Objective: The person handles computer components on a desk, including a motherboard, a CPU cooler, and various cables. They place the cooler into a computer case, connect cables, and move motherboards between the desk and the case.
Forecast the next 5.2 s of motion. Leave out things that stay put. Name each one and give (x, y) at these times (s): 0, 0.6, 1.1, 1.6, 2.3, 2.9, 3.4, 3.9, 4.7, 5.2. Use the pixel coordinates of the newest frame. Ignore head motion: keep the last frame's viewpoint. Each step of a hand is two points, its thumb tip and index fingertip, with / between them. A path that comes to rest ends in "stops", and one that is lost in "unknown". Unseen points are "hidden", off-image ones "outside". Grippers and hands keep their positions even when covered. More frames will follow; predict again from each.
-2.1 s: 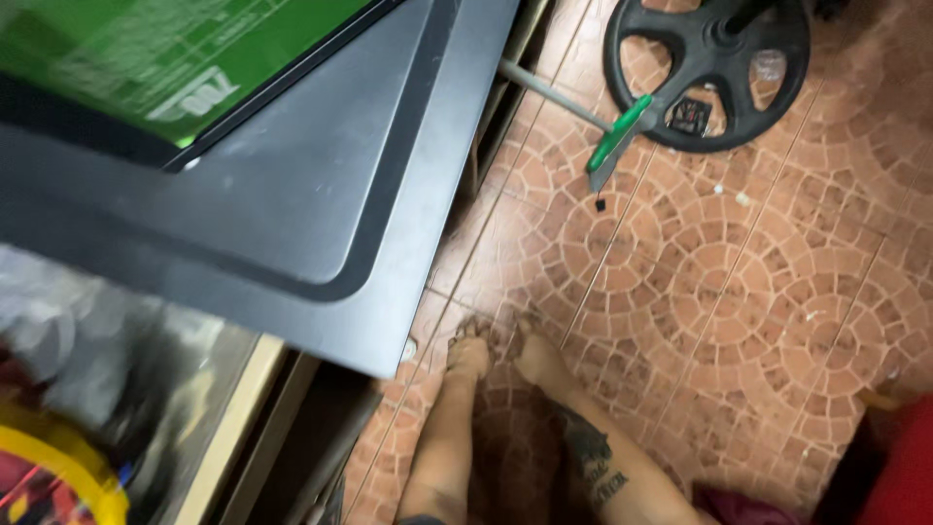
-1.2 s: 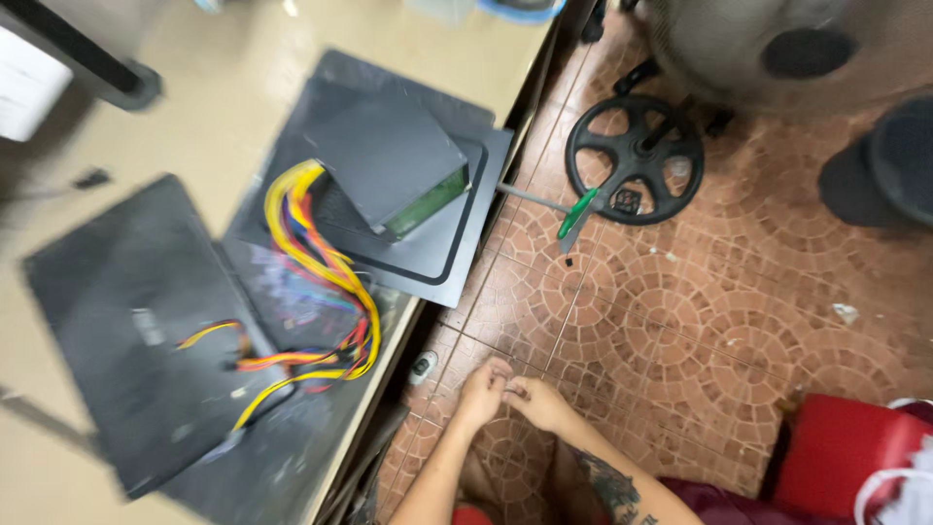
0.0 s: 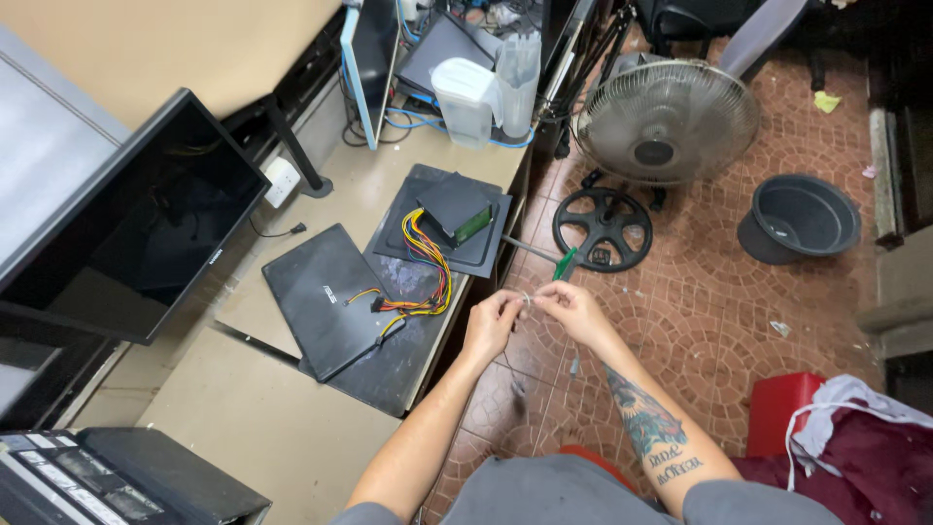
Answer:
thin white-gray cable: (526, 300) (530, 310) (537, 307) (556, 301) (553, 294) (547, 274) (546, 270) (510, 288) (527, 307) (499, 292)
left hand: (521, 302)/(524, 302) (518, 308)/(519, 305) (528, 298)/(531, 305) (543, 303)/(544, 312) (545, 301)/(546, 313) (538, 277)/(541, 274) (550, 281)/(551, 284) (492, 268)/(506, 272) (535, 317)/(537, 317) (483, 281)/(486, 271)
right hand: (536, 301)/(534, 298) (542, 312)/(547, 312) (552, 317)/(552, 307) (565, 301)/(562, 295) (564, 289)/(564, 288) (564, 274)/(552, 277) (558, 259)/(547, 253) (531, 303)/(522, 310) (532, 271)/(532, 280) (520, 299)/(516, 309)

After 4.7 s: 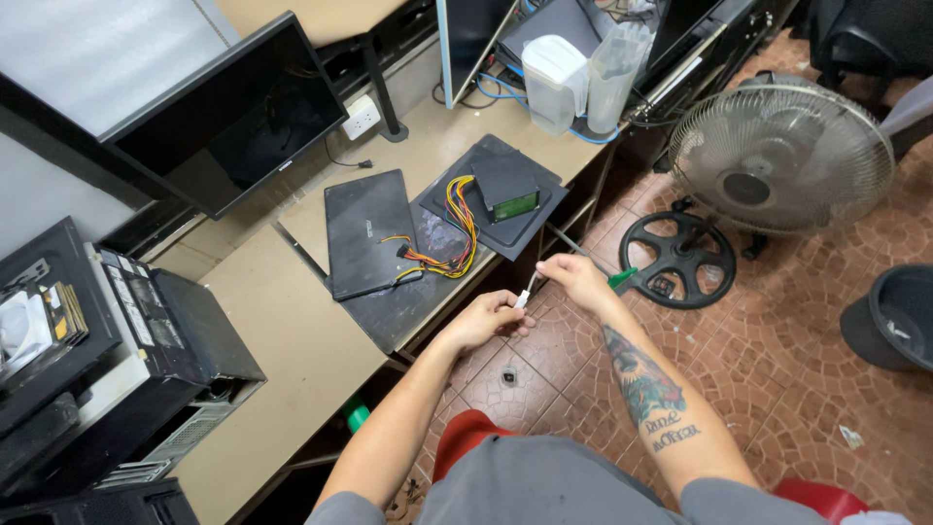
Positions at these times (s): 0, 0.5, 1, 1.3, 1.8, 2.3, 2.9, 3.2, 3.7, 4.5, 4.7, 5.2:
thin white-gray cable: (523, 298) (504, 275) (486, 274) (483, 282) (480, 263) (496, 259) (512, 302) (511, 294) (510, 288) (530, 285) (523, 292) (514, 295)
left hand: (523, 308)/(527, 309) (494, 260)/(502, 252) (472, 253)/(476, 242) (464, 256)/(473, 247) (481, 274)/(488, 281) (484, 258)/(487, 258) (504, 304)/(510, 300) (498, 294)/(501, 291) (502, 288)/(504, 285) (502, 288)/(509, 283) (509, 293)/(516, 288) (512, 274)/(513, 273)
right hand: (542, 266)/(542, 276) (519, 287)/(513, 296) (500, 293)/(496, 301) (495, 295)/(493, 297) (492, 285)/(504, 248) (512, 270)/(496, 271) (529, 282)/(513, 260) (531, 286)/(514, 273) (529, 295)/(515, 279) (573, 271)/(593, 242) (551, 290)/(543, 255) (532, 276)/(519, 291)

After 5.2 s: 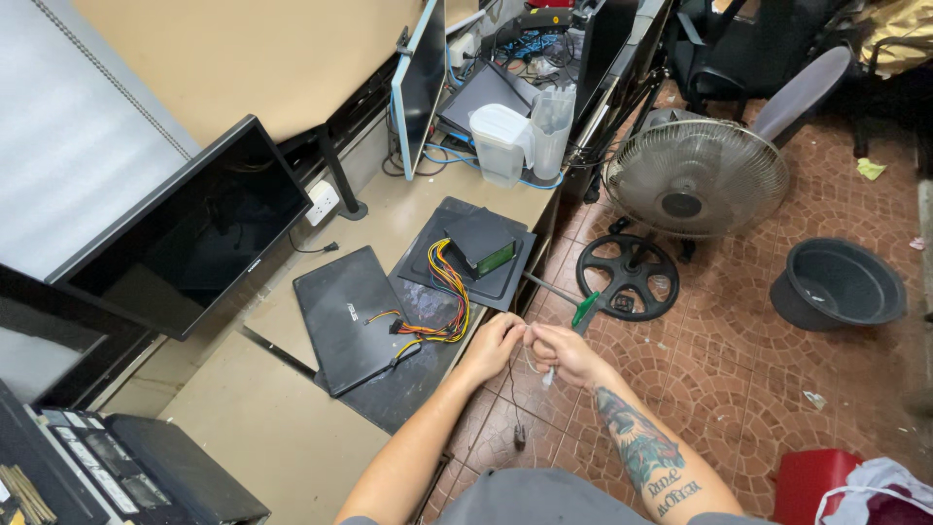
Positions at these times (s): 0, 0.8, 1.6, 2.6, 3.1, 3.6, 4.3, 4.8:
thin white-gray cable: (526, 347) (536, 351) (528, 350) (536, 329) (544, 349) (531, 350) (552, 333) (558, 333)
left hand: (521, 327)/(521, 326) (532, 364)/(531, 360) (534, 353)/(530, 346) (541, 354)/(540, 350) (529, 356)/(529, 351) (535, 349)/(529, 341) (560, 360)/(551, 354) (567, 360)/(554, 351)
right hand: (537, 324)/(530, 342) (544, 333)/(532, 316) (530, 347)/(539, 366) (541, 326)/(542, 326) (564, 314)/(550, 315) (536, 340)/(536, 362) (564, 310)/(548, 330) (576, 310)/(553, 323)

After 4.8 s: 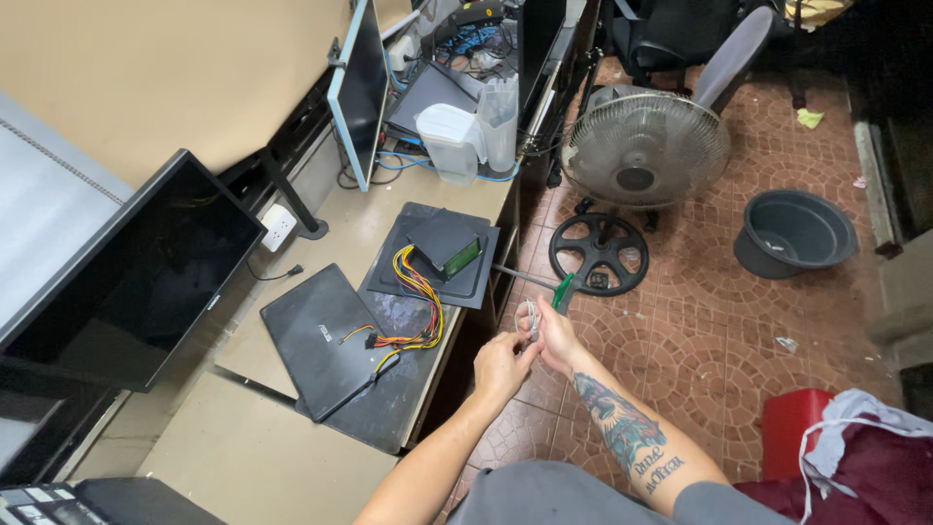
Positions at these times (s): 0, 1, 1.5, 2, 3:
thin white-gray cable: (528, 321) (534, 331) (538, 337) (556, 334) (538, 383)
left hand: (539, 346)/(526, 339) (549, 355)/(535, 354) (527, 339)/(526, 318) (549, 355)/(549, 346) (527, 368)/(530, 367)
right hand: (542, 295)/(523, 312) (539, 307)/(528, 314) (536, 313)/(525, 322) (564, 293)/(548, 292) (550, 366)/(541, 383)

